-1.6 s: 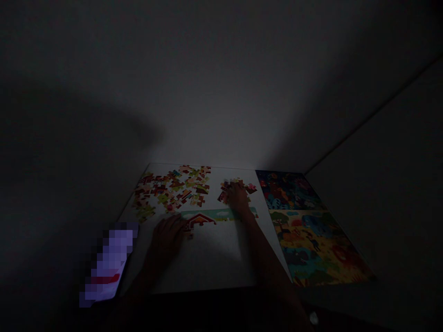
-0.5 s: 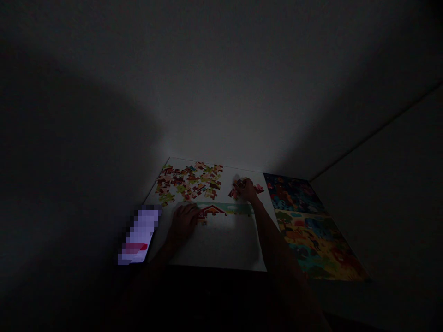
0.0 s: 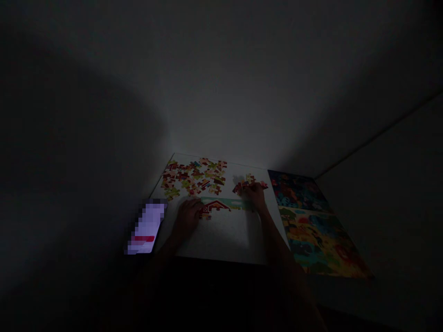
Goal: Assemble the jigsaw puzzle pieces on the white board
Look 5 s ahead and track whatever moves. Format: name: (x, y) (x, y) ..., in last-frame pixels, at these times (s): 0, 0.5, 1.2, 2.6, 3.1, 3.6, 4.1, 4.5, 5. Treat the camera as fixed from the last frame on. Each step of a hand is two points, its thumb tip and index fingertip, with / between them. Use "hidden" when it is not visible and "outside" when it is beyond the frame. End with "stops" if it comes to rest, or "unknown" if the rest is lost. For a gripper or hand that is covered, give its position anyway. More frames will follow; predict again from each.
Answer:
red barn puzzle piece: (244, 188) (240, 194) (228, 210) (213, 219) (209, 221) (207, 222) stops
left hand: (196, 211)/(205, 207) (196, 211)/(204, 207) (196, 214)/(203, 207) (194, 223)/(200, 217) (196, 223)/(201, 216) (202, 226)/(205, 217) (200, 228)/(206, 221) stops
right hand: (245, 186)/(249, 187) (241, 199)/(242, 191) (228, 214)/(231, 205) (216, 225)/(216, 216) (212, 226)/(212, 218) (207, 227)/(208, 218) (215, 217)/(210, 213) (209, 209)/(208, 204) (208, 210)/(208, 205)

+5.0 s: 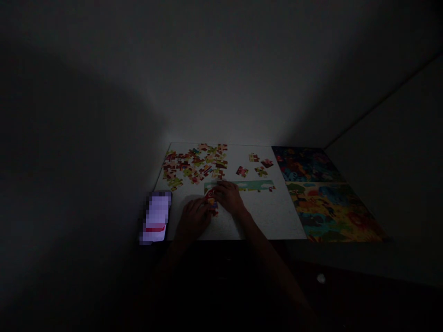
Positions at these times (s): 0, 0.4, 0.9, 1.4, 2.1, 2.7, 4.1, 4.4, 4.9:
light green puzzle piece: hidden hidden hidden hidden hidden hidden (218, 174) (223, 173) (233, 168)
left hand: (208, 212)/(212, 206) (209, 212)/(211, 206) (210, 212)/(213, 206) (209, 213)/(212, 205) (209, 211)/(212, 205) (210, 212)/(213, 202) (204, 182)/(209, 173) (198, 182)/(201, 171) (204, 184)/(209, 174)
right hand: (213, 195)/(212, 190) (212, 195)/(212, 190) (215, 192)/(213, 189) (218, 212)/(216, 203) (217, 213)/(213, 205) (227, 205)/(224, 199) (221, 181)/(218, 174) (226, 178)/(223, 176) (235, 170)/(234, 168)

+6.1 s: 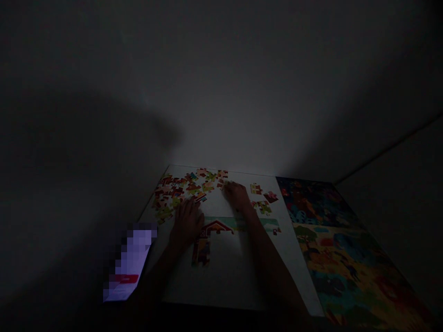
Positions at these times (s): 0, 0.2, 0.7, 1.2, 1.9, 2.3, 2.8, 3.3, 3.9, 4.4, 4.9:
red and cream puzzle piece: (223, 173) (223, 173) (222, 174) (233, 177) (241, 178) stops
yellow-green puzzle piece: hidden hidden hidden (206, 188) (206, 188) (208, 188) (225, 194) stops
left hand: (200, 214)/(199, 203) (200, 214)/(199, 203) (201, 214)/(199, 203) (201, 214)/(199, 202) (201, 214)/(200, 202) (201, 218)/(206, 210) (205, 221)/(210, 212) (199, 216)/(206, 210) (205, 235)/(212, 227) (201, 232)/(209, 225) (201, 234)/(207, 222)
right hand: (226, 189)/(223, 188) (231, 189)/(229, 190) (221, 181)/(222, 173) (232, 185)/(233, 180) (242, 209)/(240, 201) (210, 196)/(204, 188) (228, 208)/(224, 197) (270, 223)/(272, 213) (269, 223)/(270, 214) (269, 219)/(267, 211) (278, 203)/(272, 195)

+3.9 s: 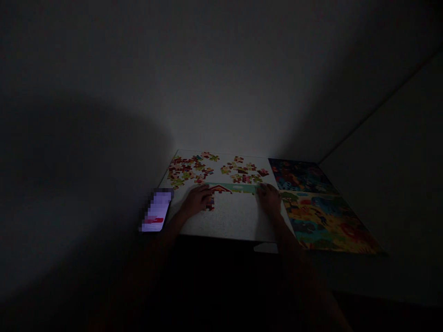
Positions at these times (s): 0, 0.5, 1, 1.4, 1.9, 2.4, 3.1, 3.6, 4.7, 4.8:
left hand: (209, 196)/(215, 192) (206, 195)/(212, 192) (206, 196)/(211, 189) (204, 197)/(208, 191) (218, 188)/(221, 185) (231, 183)/(234, 180) (227, 184)/(230, 178) (231, 186)/(233, 179) (214, 172)/(217, 167) (214, 172)/(217, 168)
right hand: (260, 190)/(261, 184) (259, 187)/(259, 182) (267, 175)/(263, 171) (257, 177)/(254, 172) (265, 178)/(260, 171) unknown

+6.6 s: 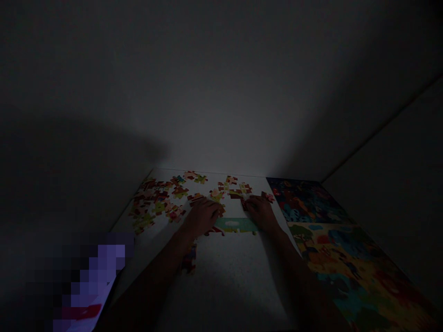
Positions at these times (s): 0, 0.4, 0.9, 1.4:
green and orange puzzle piece: (219, 210) (210, 205) (218, 205) (226, 206)
left hand: (218, 211)/(224, 211) (210, 205)/(213, 203) (210, 206)/(214, 201) (211, 212)/(223, 211)

